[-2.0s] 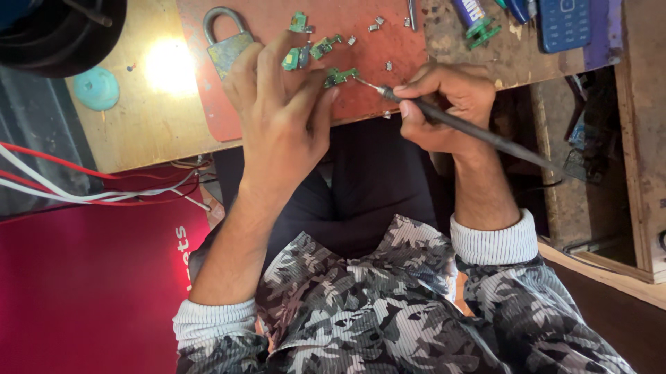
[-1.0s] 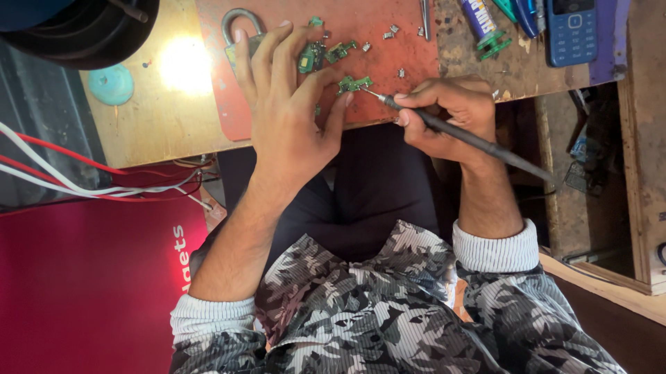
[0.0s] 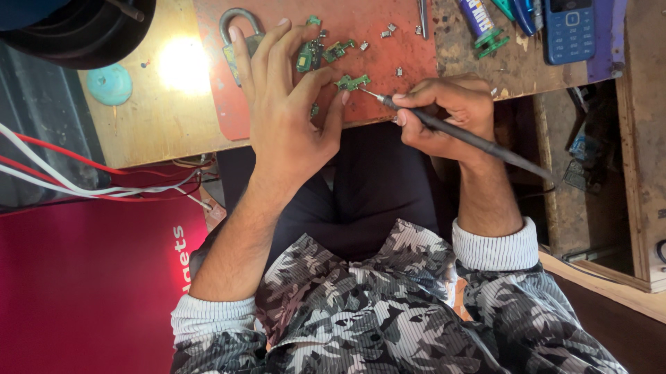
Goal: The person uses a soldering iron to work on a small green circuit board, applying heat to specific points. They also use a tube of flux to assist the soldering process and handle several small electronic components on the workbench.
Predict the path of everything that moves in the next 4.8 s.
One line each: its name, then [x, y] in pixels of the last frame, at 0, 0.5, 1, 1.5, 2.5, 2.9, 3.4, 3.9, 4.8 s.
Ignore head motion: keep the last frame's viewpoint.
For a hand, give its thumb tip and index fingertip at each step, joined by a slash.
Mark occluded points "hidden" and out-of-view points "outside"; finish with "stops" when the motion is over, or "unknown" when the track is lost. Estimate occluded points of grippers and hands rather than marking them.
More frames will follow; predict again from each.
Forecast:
small green circuit board: [353, 82] [354, 82] [352, 82] [350, 84] [336, 86] [336, 87] [336, 87] [336, 87] [328, 85]
left hand: [340, 94]/[333, 78] [340, 94]/[334, 80] [341, 95]/[334, 84] [340, 94]/[333, 84] [323, 100]/[318, 87] [304, 94]/[306, 82] [279, 77]/[267, 68] [275, 55]/[252, 45] [331, 95]/[326, 82]
right hand: [398, 110]/[402, 100] [400, 107]/[405, 98] [404, 105]/[409, 98] [405, 106]/[409, 99] outside outside outside outside [394, 83]/[394, 68]

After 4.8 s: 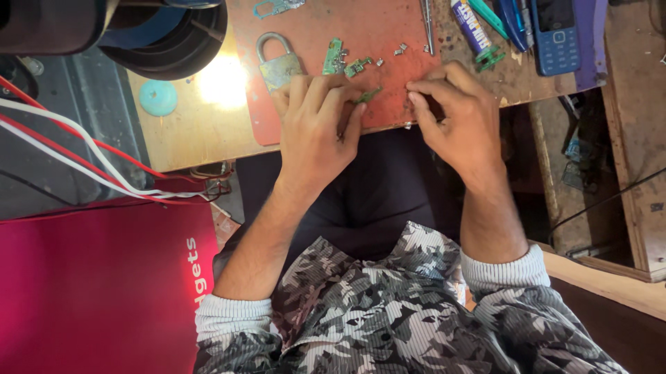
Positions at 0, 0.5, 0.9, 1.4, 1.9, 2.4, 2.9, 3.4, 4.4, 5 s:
small green circuit board: [365, 97] [343, 90] [342, 89] [341, 87] [344, 87] [351, 89] [356, 87] [359, 88] [361, 90] [367, 95]
tiny silver connector: [427, 49] [427, 49] [427, 49] [407, 64] [389, 77] [371, 90] [366, 84] [368, 83] hidden [414, 88]
left hand: [358, 107]/[355, 95] [330, 97]/[334, 79] [329, 93]/[332, 73] [331, 93]/[335, 74] [333, 94]/[336, 77] [339, 96]/[340, 77] [343, 97]/[344, 78] [351, 101]/[352, 79] [353, 102]/[353, 80] [361, 105]/[367, 90]
right hand: [415, 96]/[415, 82] [443, 72]/[440, 59] [445, 61]/[439, 42] [439, 50]/[439, 46] [393, 103]/[396, 89] [379, 96]/[381, 90] [371, 86]/[372, 74] [366, 78]/[365, 54] [372, 80]/[366, 61] [421, 96]/[419, 84]

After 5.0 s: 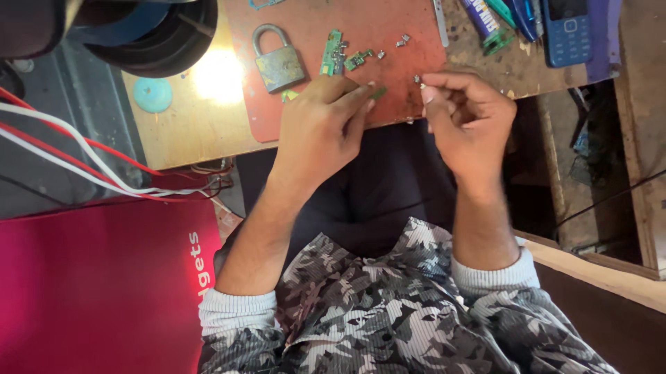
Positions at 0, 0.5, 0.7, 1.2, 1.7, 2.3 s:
tiny silver connector: [423, 86] [412, 102] [413, 100] [387, 101] stops
left hand: [367, 103]/[373, 87] [366, 102]/[365, 84] [367, 109]/[362, 91] stops
right hand: [428, 93]/[427, 82] [418, 108]/[416, 96] [419, 105]/[420, 96] [394, 103]/[393, 94] stops

